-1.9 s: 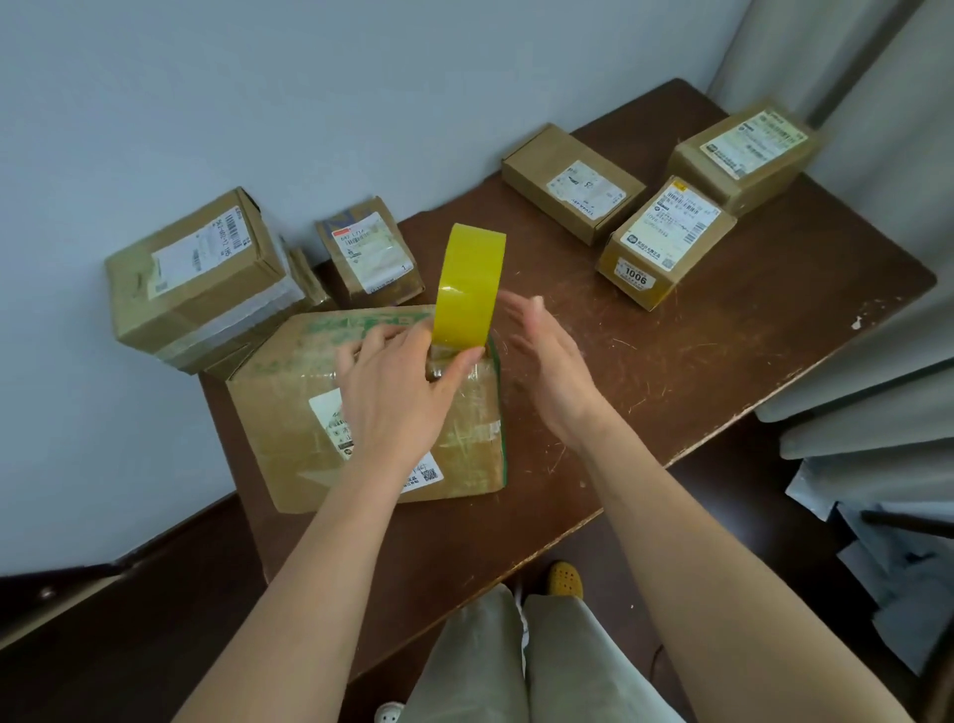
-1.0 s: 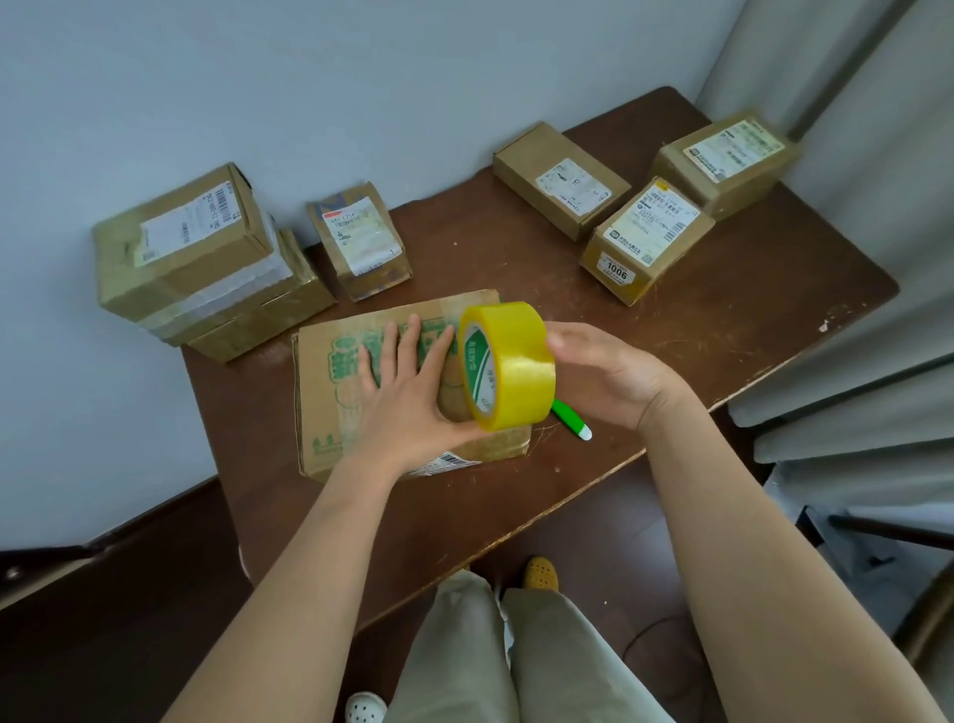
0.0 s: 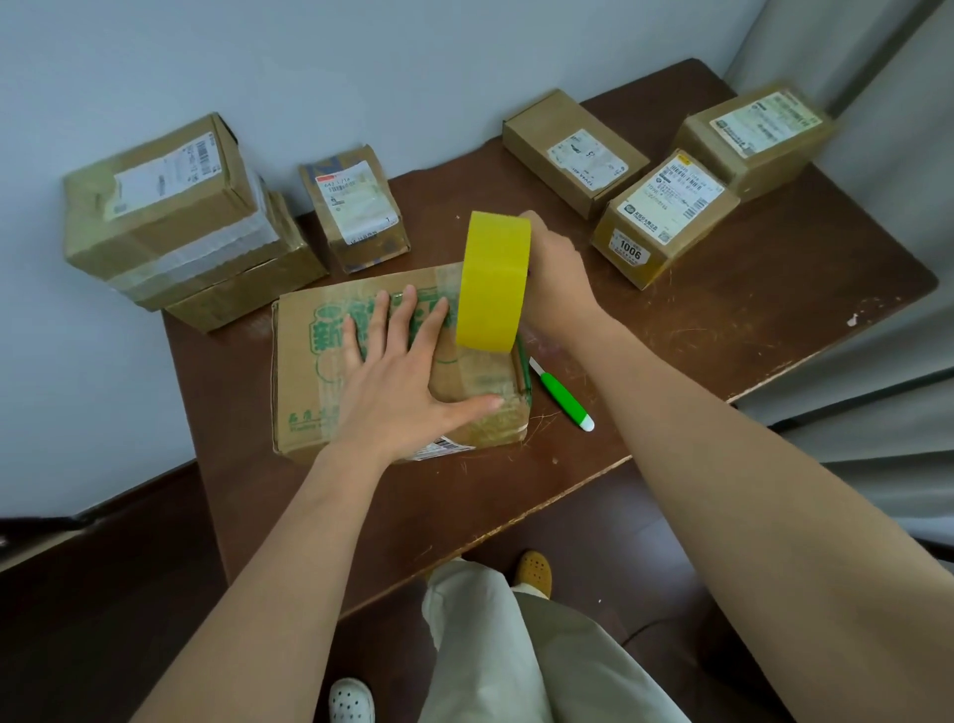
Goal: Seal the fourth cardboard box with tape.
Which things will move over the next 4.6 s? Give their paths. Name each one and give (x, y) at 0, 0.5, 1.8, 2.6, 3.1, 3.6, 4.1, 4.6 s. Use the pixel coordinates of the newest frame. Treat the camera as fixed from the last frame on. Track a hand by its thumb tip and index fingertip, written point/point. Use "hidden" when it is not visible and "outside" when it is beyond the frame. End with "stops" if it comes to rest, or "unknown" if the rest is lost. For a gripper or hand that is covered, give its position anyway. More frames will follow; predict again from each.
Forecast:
yellow tape roll: (493, 282) (494, 276) (504, 254) stops
green utility knife: (560, 395) (560, 395) (663, 367) (583, 376) (628, 345) (600, 351) (594, 361) (647, 326)
left hand: (500, 393)/(442, 295) (510, 338)/(466, 299) (520, 331)/(493, 296) (520, 327)/(497, 297) (522, 323)/(497, 297) (521, 323)/(495, 293) stops
right hand: (493, 268)/(515, 252) (487, 249)/(481, 223) (646, 356)/(649, 342) (593, 348)/(589, 368) (647, 326)/(644, 341) (607, 340)/(608, 347) (596, 349)/(602, 359) (663, 320)/(666, 333)

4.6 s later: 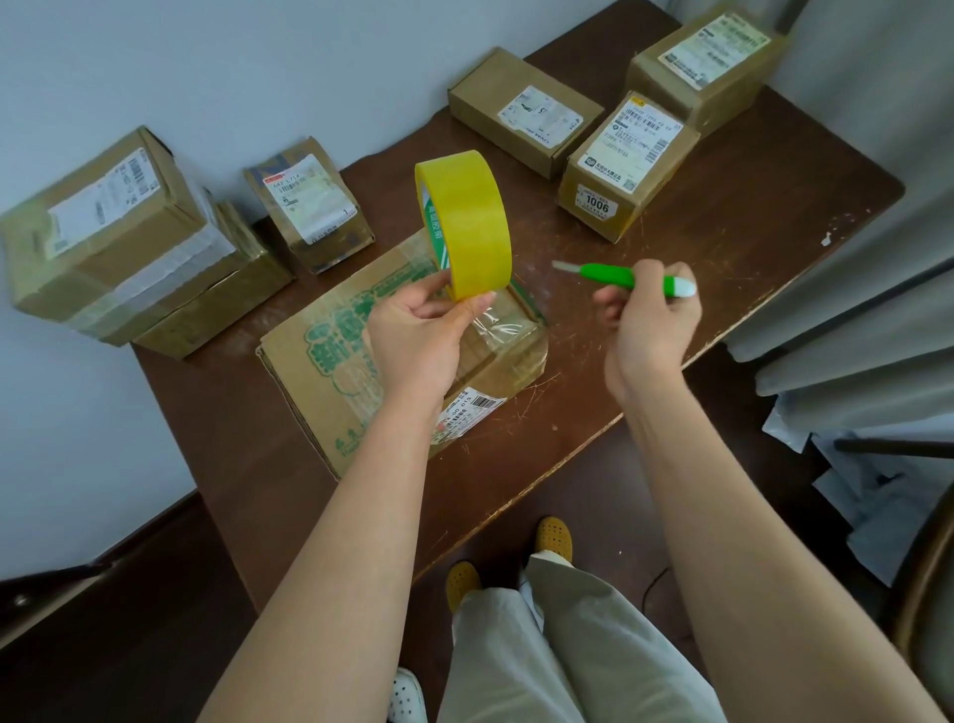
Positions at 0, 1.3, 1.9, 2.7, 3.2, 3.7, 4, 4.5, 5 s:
yellow tape roll: (464, 224) (453, 211) (578, 191) (665, 261) (646, 272) (658, 273) (643, 284) stops
green utility knife: (623, 277) (576, 344) (583, 339) stops
left hand: (493, 296)/(460, 273) (443, 284)/(433, 250) (523, 249)/(538, 193) (612, 309)/(607, 311) (605, 319)/(566, 295) (624, 279)/(639, 256) (434, 270)/(443, 248) (451, 289)/(417, 252) (343, 280)/(317, 308)
right hand: (639, 269)/(644, 282) (603, 325)/(627, 320) (553, 188)/(557, 167) (617, 301)/(643, 273) (609, 313)/(623, 292) (699, 277)/(711, 261) (529, 299)/(511, 283) (500, 329)/(500, 294) (436, 267)/(484, 237)

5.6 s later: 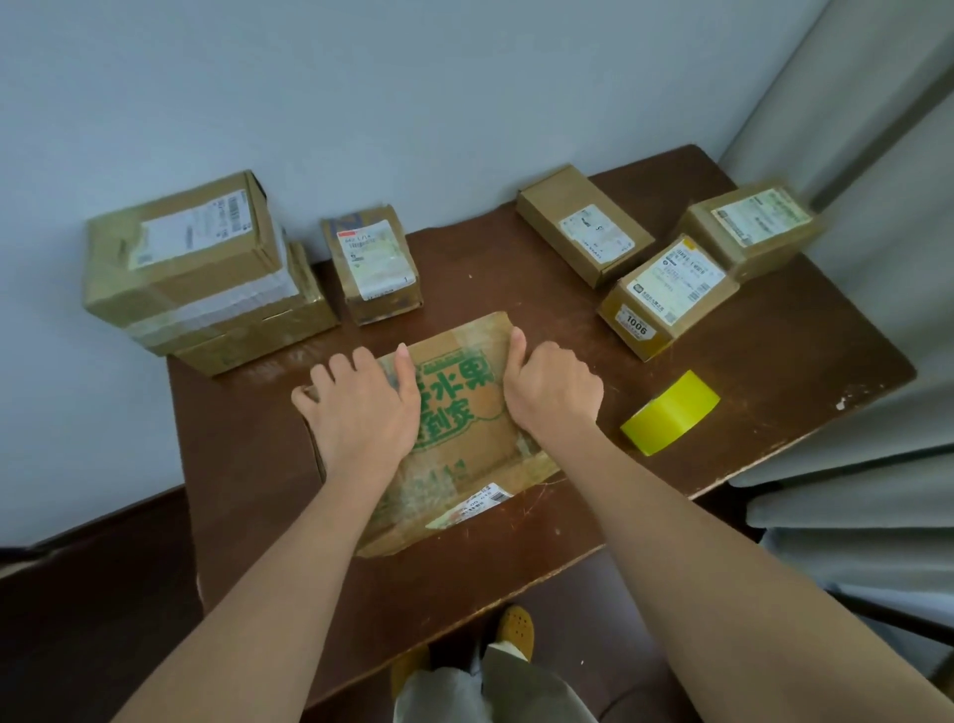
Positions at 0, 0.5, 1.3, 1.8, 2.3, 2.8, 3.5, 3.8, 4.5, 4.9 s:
large cardboard box with green print: (437, 432) (441, 426) (380, 348) (461, 265) (453, 121) (493, 159) (547, 106) (436, 188) (391, 246) (391, 246)
small box with blue tape and red-marked label: (373, 264) (373, 264) (373, 264) (373, 264) (373, 264) (370, 261) (332, 180) (209, 61) (336, 180) (329, 179)
left hand: (400, 351)/(369, 379) (390, 347)/(370, 378) (270, 360)/(207, 357) (364, 252)/(322, 245) (346, 133)/(290, 81) (391, 269)/(351, 268) (369, 207)/(312, 141) (265, 108)/(164, 3) (363, 171)/(313, 145) (475, 162)/(452, 133)
right hand: (523, 326)/(536, 362) (489, 303)/(482, 302) (489, 356)/(502, 331) (587, 161)/(551, 242) (540, 106)/(583, 70) (559, 144)/(584, 85) (618, 112)/(659, 30) (504, 189)/(523, 121) (492, 246)/(489, 228) (601, 232)/(590, 220)

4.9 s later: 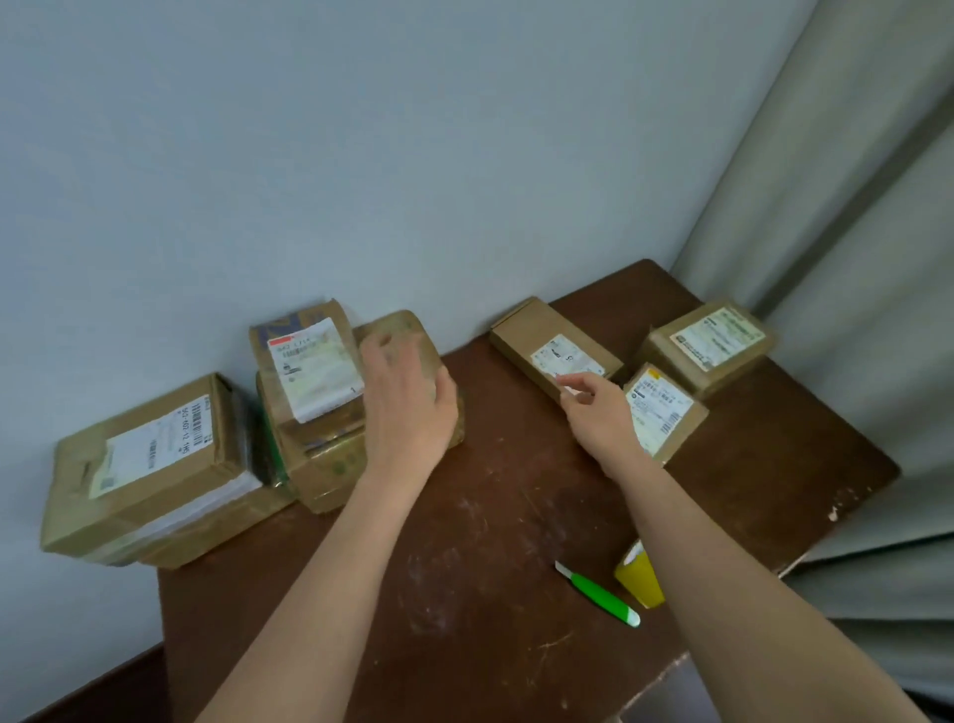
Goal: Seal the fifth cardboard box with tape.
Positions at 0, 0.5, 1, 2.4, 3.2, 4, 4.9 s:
small box with 1006 sticker and a hole: (660, 413) (660, 413) (650, 414) (606, 383) (617, 403) (494, 519) (524, 472)
left hand: (441, 365)/(418, 337) (576, 390)/(555, 416) (586, 414)/(590, 440) (521, 373)/(532, 387) (543, 398)/(553, 417) (414, 520)/(439, 529) (418, 491)/(460, 487)
right hand: (569, 390)/(557, 376) (699, 401)/(700, 397) (691, 391)/(684, 393) (637, 352)/(612, 352) (648, 362)/(629, 365) (567, 418)/(534, 435) (574, 457)/(568, 447)

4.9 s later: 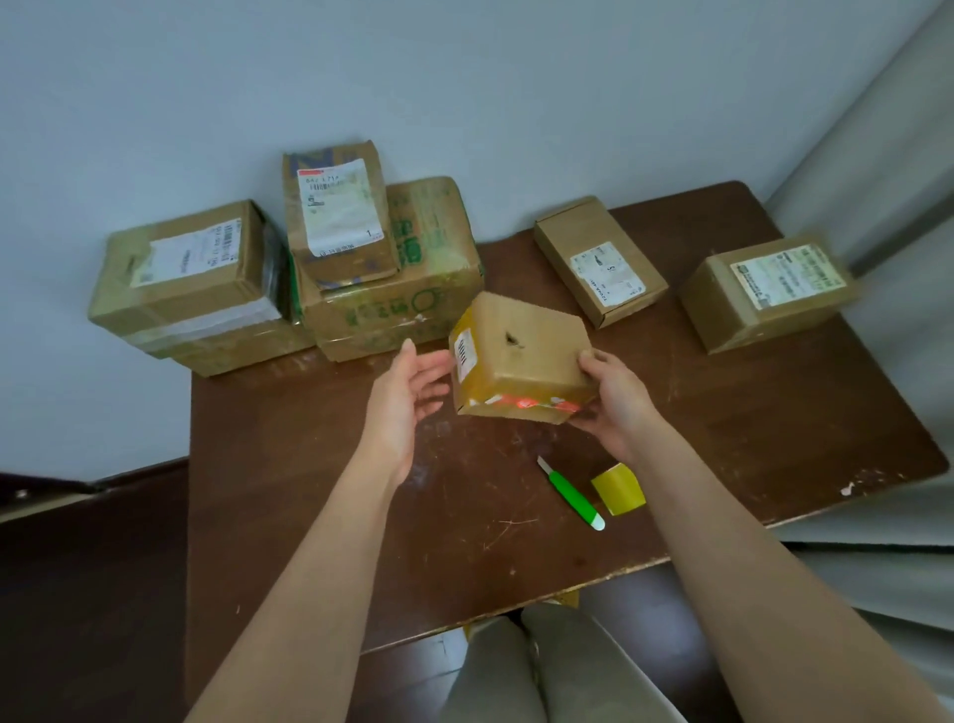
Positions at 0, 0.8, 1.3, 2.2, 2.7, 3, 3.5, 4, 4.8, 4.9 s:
yellow tape roll: (620, 489) (620, 489) (620, 489) (691, 370) (692, 374) (679, 368) (666, 350) (574, 339) (533, 382) (540, 379)
small box with 1006 sticker and a hole: (520, 358) (443, 447) stops
left hand: (409, 345)/(452, 355) (425, 415)/(419, 398) (591, 493)/(593, 466) (607, 454)/(611, 447) (623, 386)/(633, 386) (624, 392)/(618, 385) (554, 399)/(570, 386) (479, 397)/(470, 406) (384, 426)/(388, 398) (394, 421)/(394, 391)
right hand: (577, 357)/(576, 349) (671, 387)/(659, 372) (724, 451)/(690, 486) (670, 362)/(662, 350) (715, 350)/(687, 336) (705, 346)/(673, 325) (652, 336)/(649, 319) (532, 370)/(594, 298) (464, 404)/(541, 334) (471, 403)/(549, 336)

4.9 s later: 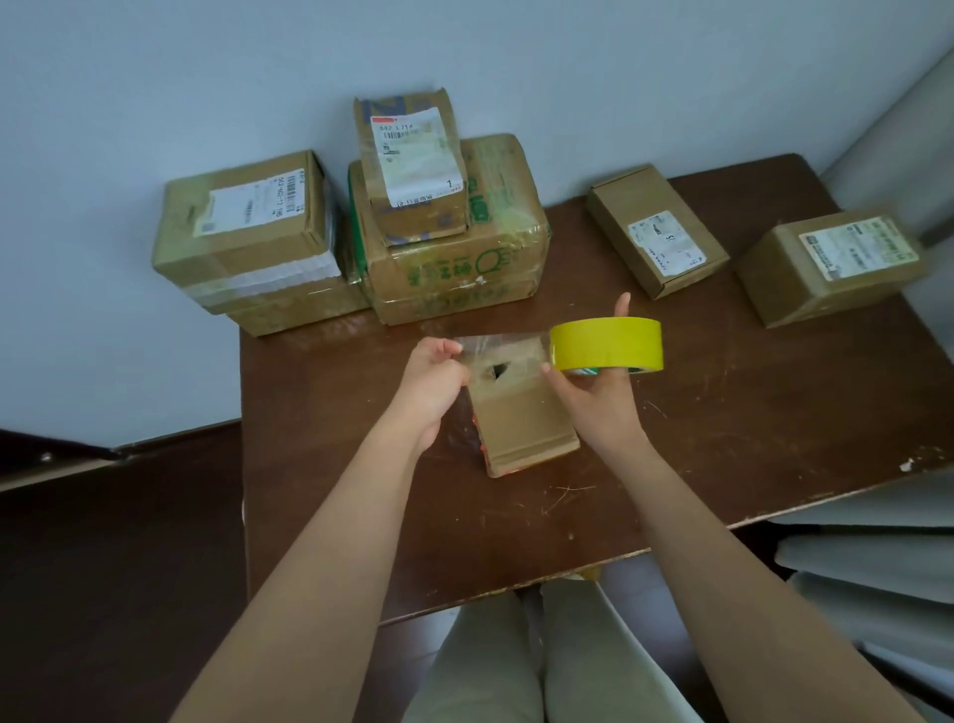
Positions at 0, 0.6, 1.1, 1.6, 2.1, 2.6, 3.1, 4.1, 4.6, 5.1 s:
yellow tape roll: (605, 344) (590, 325) (588, 342) (590, 344) (595, 342) (619, 336) (653, 335) (635, 338) (611, 343) (611, 347)
left hand: (463, 380)/(462, 351) (462, 383)/(464, 339) (483, 365)/(470, 338) (494, 364)/(473, 342) (501, 337)/(473, 319) (477, 335)/(482, 361) (443, 351)/(442, 367) (445, 366)/(445, 381) (462, 365)/(468, 385) (502, 331)/(500, 317)
right hand: (542, 364)/(627, 297) (533, 339)/(616, 282) (534, 351)/(597, 300) (537, 350)/(596, 301) (535, 345)/(597, 303) (576, 325)/(648, 292) (594, 338)/(667, 310) (569, 345)/(651, 306) (553, 351)/(621, 309) (557, 352)/(622, 316)

